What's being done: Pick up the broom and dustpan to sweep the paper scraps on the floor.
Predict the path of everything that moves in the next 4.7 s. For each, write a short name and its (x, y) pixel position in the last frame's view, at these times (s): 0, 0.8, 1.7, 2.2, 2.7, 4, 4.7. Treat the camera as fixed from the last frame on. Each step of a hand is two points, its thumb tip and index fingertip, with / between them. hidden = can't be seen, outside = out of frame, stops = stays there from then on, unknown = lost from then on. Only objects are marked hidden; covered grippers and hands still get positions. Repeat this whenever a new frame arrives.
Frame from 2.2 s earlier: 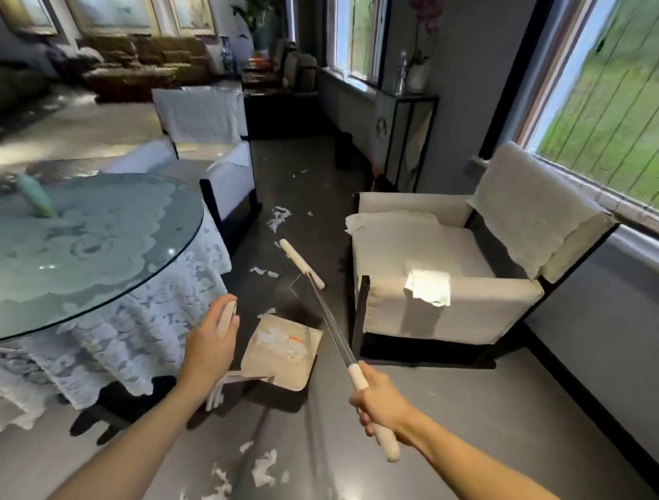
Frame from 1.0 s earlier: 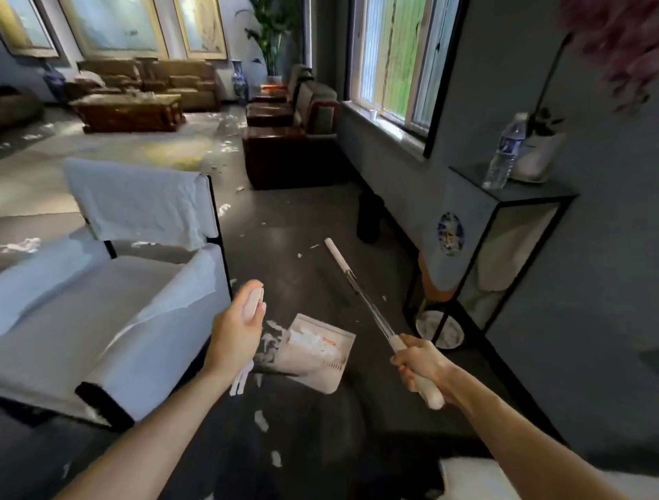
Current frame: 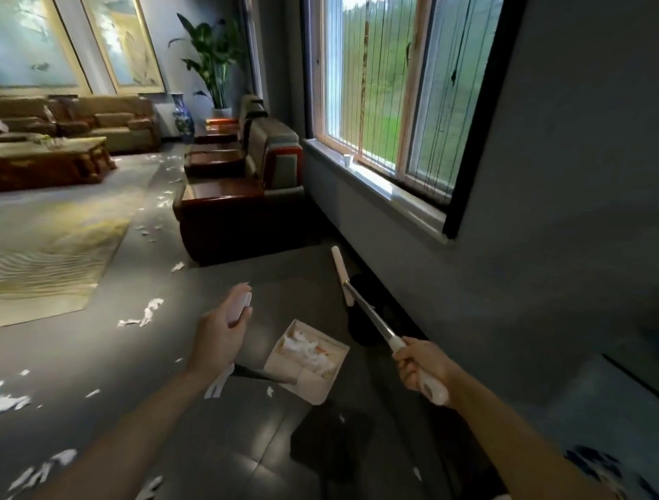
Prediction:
broom with metal shaft and white grip: (373, 315) (287, 229) (286, 214) (264, 211) (257, 213) (250, 220) (248, 222)
beige long-handled dustpan: (303, 363) (241, 216) (274, 188) (275, 199) (278, 196) (272, 193) (244, 187)
clump of white paper scraps: (308, 350) (300, 250) (341, 247) (335, 264) (334, 254) (334, 277) (334, 277)
left hand: (248, 309)/(247, 288) (234, 179)/(239, 167) (259, 206)/(278, 211) (247, 230)/(259, 232) (241, 234)/(265, 231) (242, 227)/(266, 219) (261, 144)/(277, 137)
right hand: (394, 361)/(389, 346) (282, 251)/(289, 245) (265, 231)/(282, 229) (244, 231)/(250, 222) (234, 232)/(243, 226) (229, 239)/(236, 232) (230, 238)/(235, 234)

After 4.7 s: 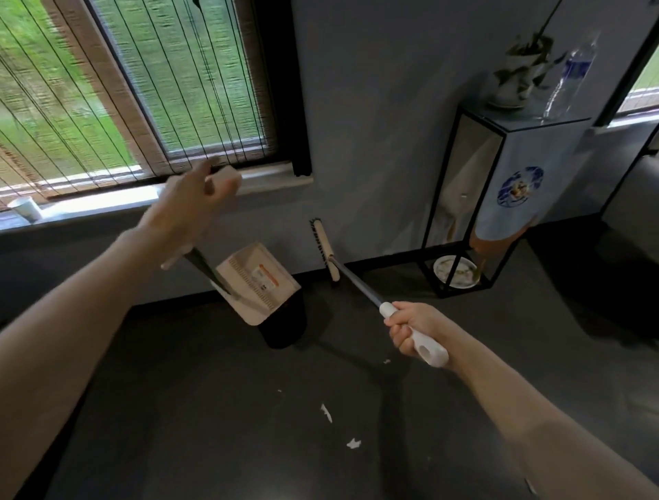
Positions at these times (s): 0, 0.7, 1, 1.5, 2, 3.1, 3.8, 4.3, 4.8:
broom with metal shaft and white grip: (362, 287) (475, 355) (603, 378) outside outside outside outside outside outside
beige long-handled dustpan: (253, 282) (391, 416) (490, 384) (652, 319) outside outside outside outside outside
left hand: (238, 177)/(219, 154) (396, 288)/(400, 269) (529, 296)/(541, 275) outside outside outside outside outside outside
right hand: (385, 325)/(385, 311) (498, 401)/(491, 388) (619, 428)/(612, 413) outside outside outside outside outside outside

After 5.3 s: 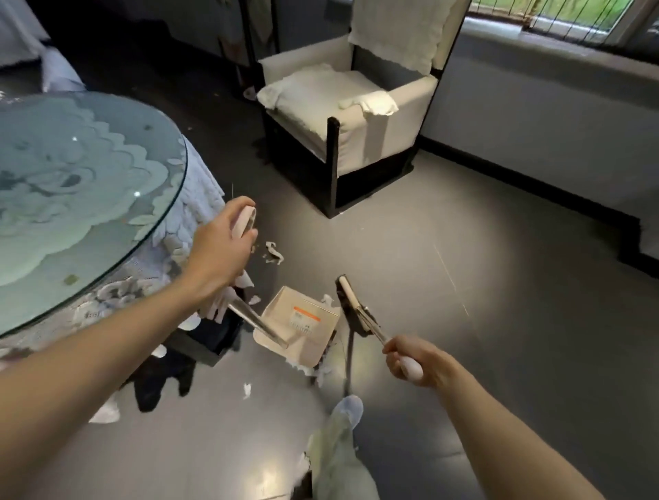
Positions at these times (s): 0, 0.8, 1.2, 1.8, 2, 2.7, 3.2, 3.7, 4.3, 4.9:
broom with metal shaft and white grip: (373, 326) (346, 337) (271, 453) outside outside outside outside outside outside outside
beige long-handled dustpan: (295, 328) (240, 470) outside outside outside outside outside outside outside outside
pile of torn white paper scraps: (312, 369) (312, 369) (295, 386) outside outside (55, 486) outside outside outside outside
left hand: (253, 225)/(258, 200) (146, 413)/(148, 376) (56, 495)/(66, 454) outside/(9, 497) outside/(15, 470) (11, 442)/(31, 419) outside/(2, 425) outside outside outside
right hand: (386, 354)/(385, 351) (370, 367)/(367, 365) outside outside outside outside outside outside outside outside

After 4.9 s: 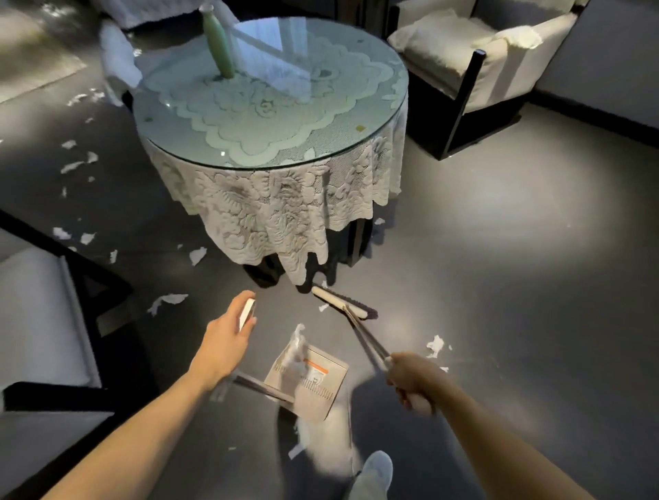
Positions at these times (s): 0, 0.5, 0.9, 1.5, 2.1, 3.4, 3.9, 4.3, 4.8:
broom with metal shaft and white grip: (367, 338) (326, 439) (397, 438) (539, 431) (481, 466) (465, 190) (478, 285) (514, 351) (476, 379)
beige long-handled dustpan: (303, 379) (272, 432) (287, 473) (416, 471) (408, 451) (441, 246) (432, 295) (410, 379) outside
pile of torn white paper scraps: (298, 363) (273, 412) (294, 449) (415, 453) (405, 429) (437, 239) (426, 286) (403, 364) outside
left hand: (254, 317)/(255, 291) (236, 351)/(238, 327) (245, 400)/(253, 373) (392, 399)/(399, 372) (392, 365)/(399, 342) (404, 219)/(411, 200) (395, 249)/(392, 234) (369, 327)/(370, 306) (343, 495)/(335, 464)
right hand: (392, 379)/(390, 379) (375, 478)/(371, 475) (428, 499)/(421, 497) (573, 496)/(563, 495) outside (470, 208)/(479, 204) (517, 304)/(510, 310) (594, 371)/(560, 360) (510, 399)/(513, 403)

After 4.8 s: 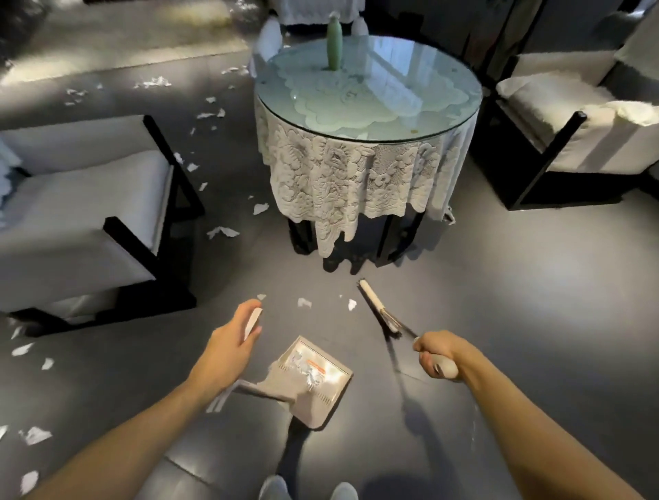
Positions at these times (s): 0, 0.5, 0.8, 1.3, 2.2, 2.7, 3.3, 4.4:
broom with metal shaft and white grip: (399, 326) (300, 351) (192, 453) (178, 480) outside (129, 342) (66, 434) outside
beige long-handled dustpan: (305, 381) (195, 459) outside outside outside outside outside outside
pile of torn white paper scraps: (312, 370) (203, 446) outside outside outside outside outside outside
long white paper scrap: (267, 374) (267, 374) (227, 403) (104, 487) outside outside outside outside
left hand: (260, 324)/(264, 307) (127, 405)/(128, 385) (25, 463)/(34, 440) outside outside outside outside outside
right hand: (420, 354)/(419, 352) (319, 372)/(315, 376) (217, 488)/(210, 498) outside outside (132, 368)/(144, 363) (77, 480)/(87, 473) outside

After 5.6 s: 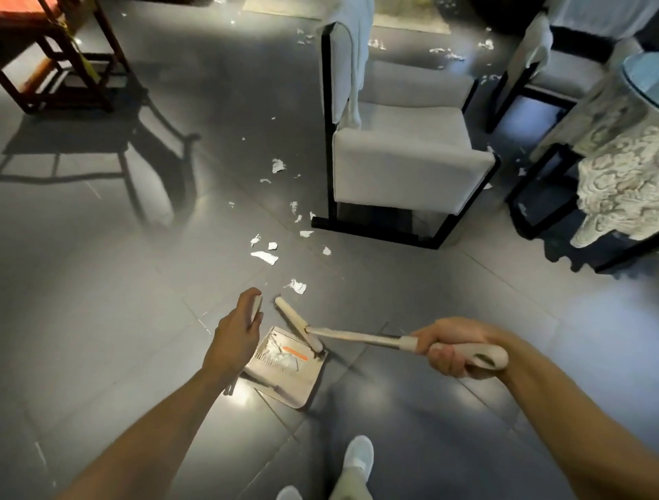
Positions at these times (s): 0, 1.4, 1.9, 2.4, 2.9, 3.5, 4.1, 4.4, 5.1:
broom with metal shaft and white grip: (366, 338) (285, 342) (291, 321) (183, 338) (216, 230) (272, 174) (207, 164) (223, 145) (259, 131)
beige long-handled dustpan: (282, 368) (223, 358) (185, 374) (133, 355) (158, 283) (183, 203) (177, 184) (174, 166) (176, 128)
pile of torn white paper scraps: (280, 356) (225, 341) (185, 355) (133, 338) (157, 272) (183, 195) (175, 176) (175, 159) (179, 125)
wide white paper scrap: (265, 257) (265, 257) (265, 257) (265, 257) (265, 257) (265, 257) (167, 157) (175, 159) (179, 125)
left hand: (259, 310)/(260, 294) (203, 295)/(207, 276) (134, 317)/(137, 296) (82, 295)/(85, 280) (108, 235)/(110, 221) (154, 166)/(156, 157) (158, 141)/(162, 133) (150, 131)/(154, 123) (149, 100)/(155, 93)
right hand: (419, 353)/(402, 350) (328, 368)/(323, 364) (319, 351)/(310, 343) (204, 360)/(201, 358) (242, 251)/(236, 248) (285, 200)/(281, 197) (236, 177)/(232, 166) (242, 151)/(244, 162) (267, 149)/(259, 146)

